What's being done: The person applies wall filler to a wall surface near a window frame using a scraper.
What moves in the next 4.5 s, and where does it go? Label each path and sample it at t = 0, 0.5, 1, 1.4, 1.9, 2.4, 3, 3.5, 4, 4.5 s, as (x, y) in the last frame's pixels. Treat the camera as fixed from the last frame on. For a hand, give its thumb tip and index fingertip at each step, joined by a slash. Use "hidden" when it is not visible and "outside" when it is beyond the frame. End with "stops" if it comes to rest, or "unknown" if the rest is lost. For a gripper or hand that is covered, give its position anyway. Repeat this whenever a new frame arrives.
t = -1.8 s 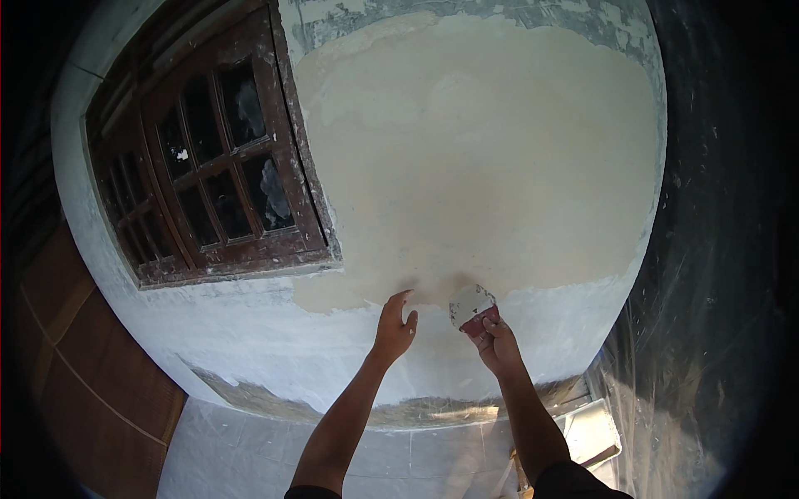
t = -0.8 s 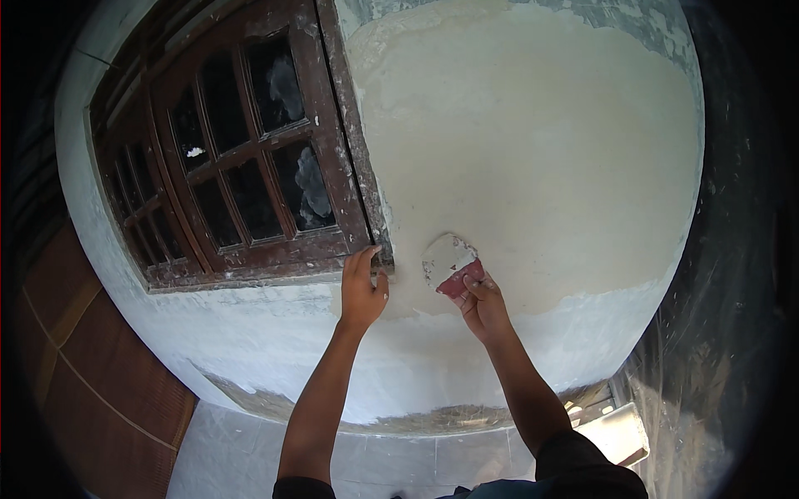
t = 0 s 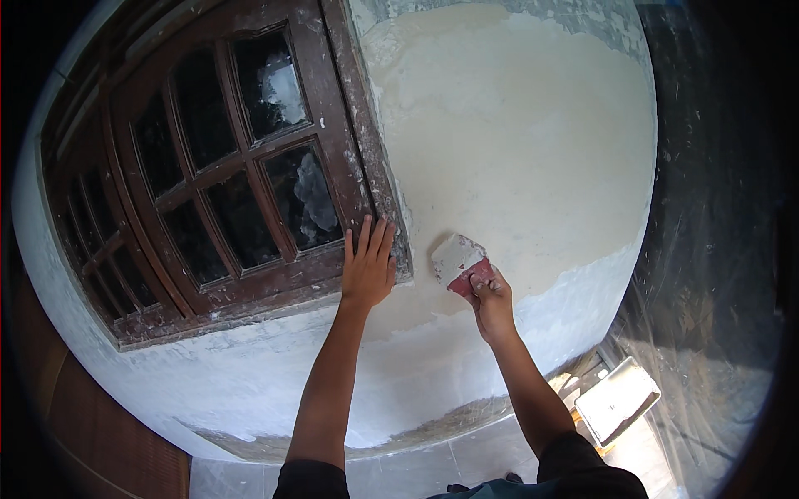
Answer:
red-handled putty scraper: (462, 266) (457, 265) (442, 266) (445, 259) (438, 253) (425, 244) (424, 205) (430, 191) (451, 205) (430, 222)
right hand: (474, 277)/(470, 261) (469, 284)/(460, 267) (457, 290)/(439, 279) (458, 284)/(440, 275) (465, 267)/(440, 241) (447, 239)/(423, 228) (448, 220)/(427, 197) (450, 214)/(432, 192) (468, 212)/(461, 194) (455, 225)/(442, 209)

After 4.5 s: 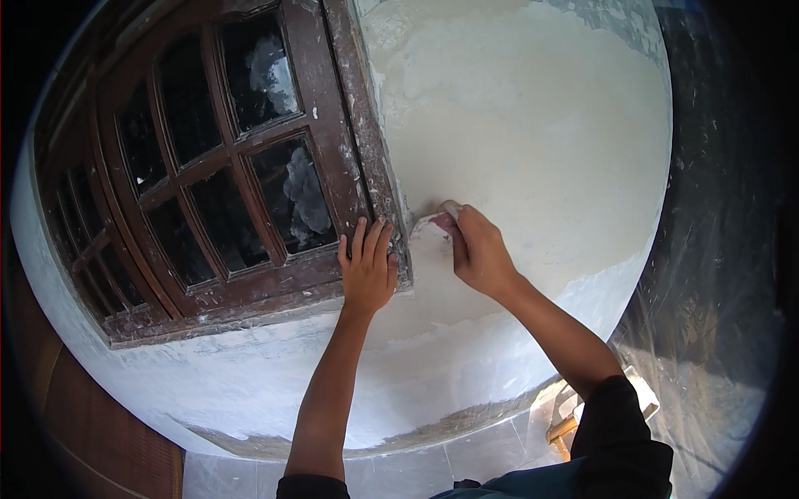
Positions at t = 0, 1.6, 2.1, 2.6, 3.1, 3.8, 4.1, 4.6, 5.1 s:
red-handled putty scraper: (433, 227) (455, 293) (454, 288) (461, 199) (478, 203) (468, 263) (462, 259) (428, 255) (403, 235)
left hand: (391, 257)/(388, 227) (394, 257)/(391, 226) (396, 259)/(395, 228) (394, 259)/(394, 229) (394, 260)/(393, 230) (370, 275)/(379, 249) (353, 282)/(363, 259) (353, 281)/(361, 256) (361, 283)/(361, 257)
right hand: (461, 230)/(447, 213) (470, 301)/(480, 290) (469, 294)/(477, 280) (484, 199)/(484, 176) (501, 199)/(503, 177) (486, 264)/(486, 254) (473, 268)/(476, 252) (419, 273)/(428, 238) (387, 259)/(396, 224)

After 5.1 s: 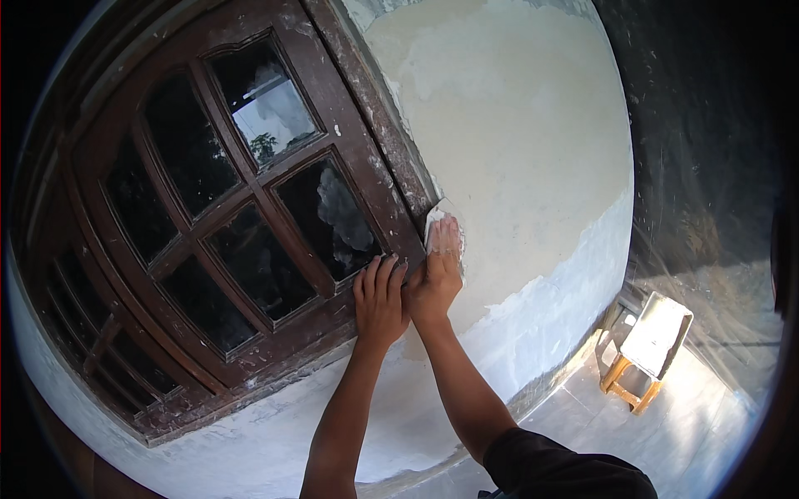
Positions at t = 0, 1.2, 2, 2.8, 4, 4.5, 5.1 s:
red-handled putty scraper: (443, 230) (491, 220) (470, 214) (496, 189) (498, 189) (470, 207) (477, 196)
left hand: (407, 294)/(401, 266) (423, 277)/(425, 246) stops
right hand: (432, 257)/(437, 220) (512, 214)/(509, 202) (488, 209)/(484, 189) (509, 185)/(508, 166) (513, 185)/(512, 164) (484, 203)/(476, 185) (494, 191)/(494, 176)

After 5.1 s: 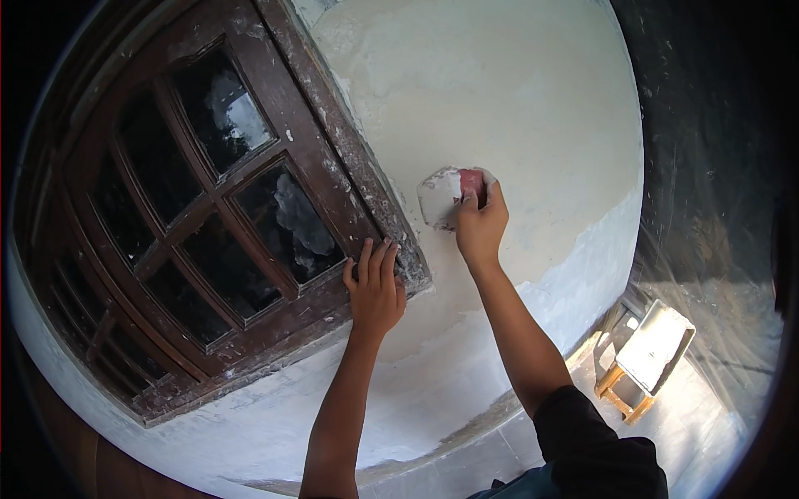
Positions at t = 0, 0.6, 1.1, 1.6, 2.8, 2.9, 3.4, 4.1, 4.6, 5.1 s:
red-handled putty scraper: (452, 197) (463, 214) (456, 231) (470, 237) (548, 331) (562, 339) (609, 340) (632, 360) (639, 373) (644, 369)
left hand: (393, 281)/(393, 248) (395, 280)/(394, 247) (393, 280)/(390, 249) (391, 281)/(392, 251) (504, 358)/(512, 339) (517, 362)/(527, 344) (573, 361)/(580, 342) (606, 375)/(608, 355) (615, 385)/(617, 364) (627, 380)/(624, 364)
right hand: (471, 192)/(473, 175) (482, 211)/(486, 194) (477, 226)/(485, 205) (483, 234)/(489, 215) (562, 330)/(566, 322) (574, 336)/(580, 328) (619, 338)/(620, 330) (639, 361)/(638, 353) (646, 372)/(645, 367) (650, 367)/(649, 363)

